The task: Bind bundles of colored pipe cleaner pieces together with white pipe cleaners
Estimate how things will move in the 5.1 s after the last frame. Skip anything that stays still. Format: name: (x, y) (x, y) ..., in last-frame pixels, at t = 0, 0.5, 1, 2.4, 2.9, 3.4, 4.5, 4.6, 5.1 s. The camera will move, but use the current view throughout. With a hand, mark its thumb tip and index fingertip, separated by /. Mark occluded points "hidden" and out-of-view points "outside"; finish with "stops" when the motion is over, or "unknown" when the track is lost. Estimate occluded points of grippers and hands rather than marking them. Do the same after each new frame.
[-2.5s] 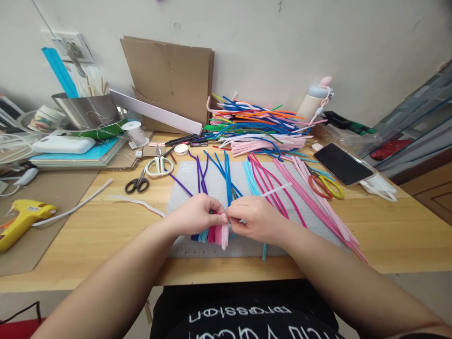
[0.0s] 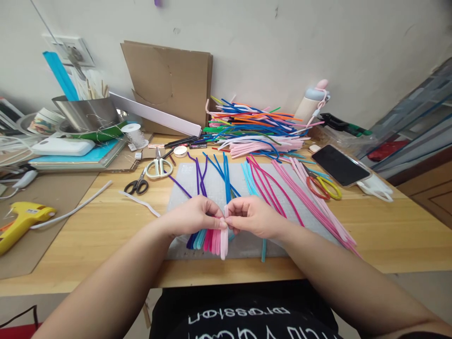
multicolored pipe cleaner bundle on white stem: (213, 239) (212, 225) (211, 222) (214, 232) (210, 250) (211, 238) (206, 250) (206, 250) (208, 245)
scissors with red and yellow handles: (319, 183) (319, 183) (317, 180) (265, 223) (260, 229) (252, 223) (251, 231) stops
left hand: (227, 227)/(220, 232) (225, 209)/(222, 215) (223, 206)/(217, 215) (229, 216)/(223, 219) (229, 239)/(227, 239) (229, 224)/(226, 224) (229, 238)/(224, 237) (229, 240)/(224, 237) (229, 233)/(225, 229)
right hand: (222, 223)/(228, 223) (301, 168)/(300, 168) (316, 179)/(327, 188) (257, 240)/(273, 226) (258, 250)/(267, 230) (246, 246)/(254, 233) (253, 268)/(257, 229) (251, 267)/(257, 230) (244, 246)/(259, 231)

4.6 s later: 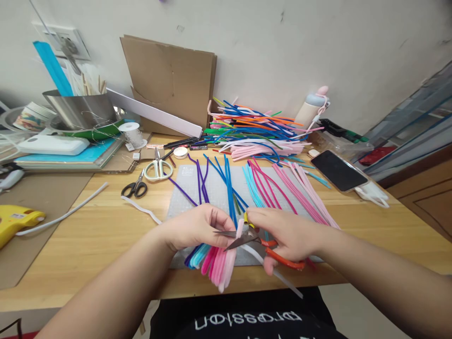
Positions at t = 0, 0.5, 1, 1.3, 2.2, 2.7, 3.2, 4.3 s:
multicolored pipe cleaner bundle on white stem: (214, 261) (216, 255) (218, 240) (220, 231) (226, 218) (228, 226) stops
scissors with red and yellow handles: (259, 239) (260, 236) (287, 183) (290, 189) stops
left hand: (238, 250)/(232, 246) (238, 242)/(232, 237) (234, 223)/(231, 225) (233, 213)/(228, 213) (231, 199)/(226, 202) (234, 205)/(226, 206) (233, 205)/(225, 209) (235, 208)/(231, 209)
right hand: (260, 278)/(264, 238) (250, 254)/(265, 238) (280, 184)/(289, 190) (289, 174)/(289, 177) (228, 201)/(230, 206) (229, 208)/(232, 212) (229, 211)/(230, 213) (231, 209)/(240, 207)

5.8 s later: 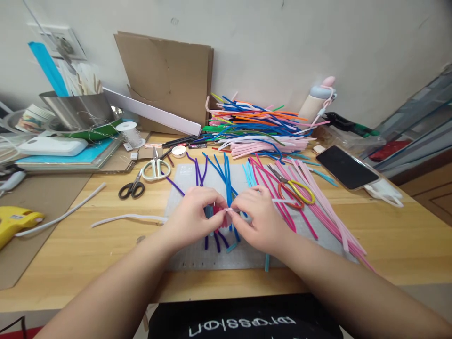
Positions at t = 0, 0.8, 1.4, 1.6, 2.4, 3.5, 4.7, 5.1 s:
multicolored pipe cleaner bundle on white stem: (222, 220) (217, 228) (215, 236) (215, 237) (216, 202) (221, 206) (216, 217) (211, 228)
left hand: (224, 212)/(225, 216) (225, 215)/(225, 215) (231, 219)/(227, 215) (231, 221)/(227, 217) (196, 178)/(196, 176) (215, 200)/(218, 169) (217, 212)/(221, 202) (221, 210)/(218, 216)
right hand: (231, 212)/(235, 218) (231, 219)/(238, 230) (227, 220)/(239, 234) (225, 222)/(240, 235) (236, 205)/(236, 218) (228, 211)/(223, 208) (235, 205)/(234, 206) (233, 208)/(230, 197)

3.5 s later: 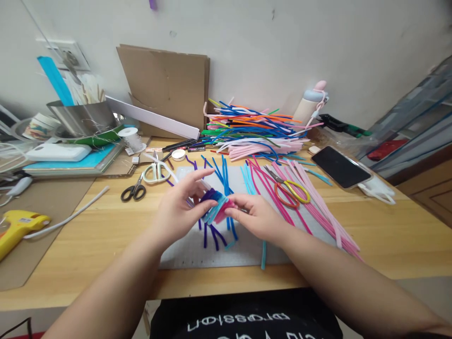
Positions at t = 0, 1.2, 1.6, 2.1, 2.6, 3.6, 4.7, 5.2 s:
multicolored pipe cleaner bundle on white stem: (218, 206) (214, 217) (209, 227) (209, 217) (210, 213) (198, 212) (174, 196) (200, 202)
long purple pipe cleaner: (218, 234) (218, 234) (218, 234) (218, 234) (218, 234) (218, 234) (207, 220) (250, 221)
left hand: (213, 200)/(214, 172) (215, 212)/(219, 202) (218, 210)/(216, 216) (217, 200)/(215, 204) (216, 197)/(216, 200) (210, 199)/(207, 202) (180, 173)/(178, 180) (203, 184)/(202, 185)
right hand: (224, 211)/(220, 208) (232, 205)/(231, 206) (229, 208)/(227, 198) (217, 218)/(225, 226) (213, 219)/(222, 229) (229, 198)/(230, 207) (181, 198)/(184, 198) (234, 209)/(228, 207)

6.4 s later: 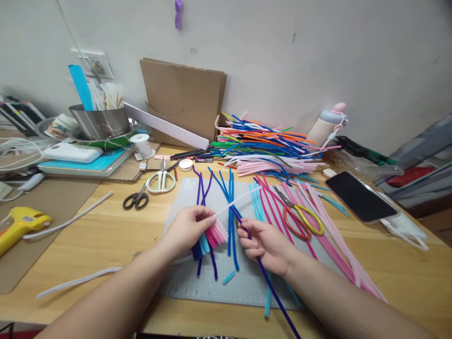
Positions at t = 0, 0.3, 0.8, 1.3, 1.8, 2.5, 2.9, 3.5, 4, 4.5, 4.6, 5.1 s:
multicolored pipe cleaner bundle on white stem: (211, 236) (207, 226) (221, 247) (221, 253) (221, 251) (221, 255) (221, 259) (221, 259) (222, 260) (221, 264) (221, 264) (218, 274)
long purple pipe cleaner: (263, 270) (265, 262) (269, 273) (268, 278) (268, 277) (255, 274) (255, 273) (255, 273) (254, 273) (255, 274) (256, 275) (269, 290)
left hand: (218, 218)/(217, 219) (212, 208)/(211, 211) (227, 229)/(226, 228) (230, 234)/(229, 229) (230, 233)/(228, 234) (232, 234)/(228, 238) (233, 237)/(227, 238) (232, 240)/(228, 240) (233, 239)/(226, 241) (233, 241)/(228, 242) (233, 242)/(228, 242) (233, 251)/(226, 252)
right hand: (240, 224)/(243, 225) (240, 220)/(244, 225) (231, 232)/(234, 235) (230, 235)/(232, 239) (232, 237)/(238, 243) (229, 240)/(237, 247) (228, 240)/(228, 238) (228, 243)/(233, 243) (228, 242)/(235, 244) (229, 244)/(231, 241) (228, 244)/(231, 242) (235, 249)/(232, 252)

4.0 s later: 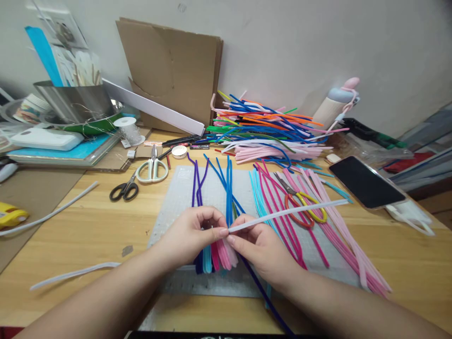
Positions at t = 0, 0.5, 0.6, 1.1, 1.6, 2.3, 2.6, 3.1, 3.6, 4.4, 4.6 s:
multicolored pipe cleaner bundle on white stem: (218, 255) (217, 259) (217, 260) (214, 271) (205, 243) (214, 240) (223, 237) (227, 234) (229, 234) (219, 260) (215, 264)
long purple pipe cleaner: (258, 282) (261, 283) (261, 284) (277, 301) (261, 265) (229, 175) (223, 196) (222, 196) (227, 189) (216, 187) (218, 189)
left hand: (230, 232)/(223, 234) (231, 234)/(224, 235) (231, 235)/(224, 235) (231, 246)/(223, 246) (213, 215)/(204, 218) (208, 235)/(214, 246) (213, 236)/(222, 246) (223, 229)/(229, 239) (226, 231)/(229, 239) (236, 232)/(223, 228) (235, 236)/(220, 230)
right hand: (225, 236)/(232, 237) (226, 238)/(228, 234) (225, 238)/(228, 234) (233, 242)/(230, 246) (240, 235)/(236, 222) (215, 195)/(218, 197) (229, 239)/(225, 234) (231, 235)/(228, 230) (233, 231)/(233, 228) (233, 237)/(235, 240) (230, 239)/(233, 242)

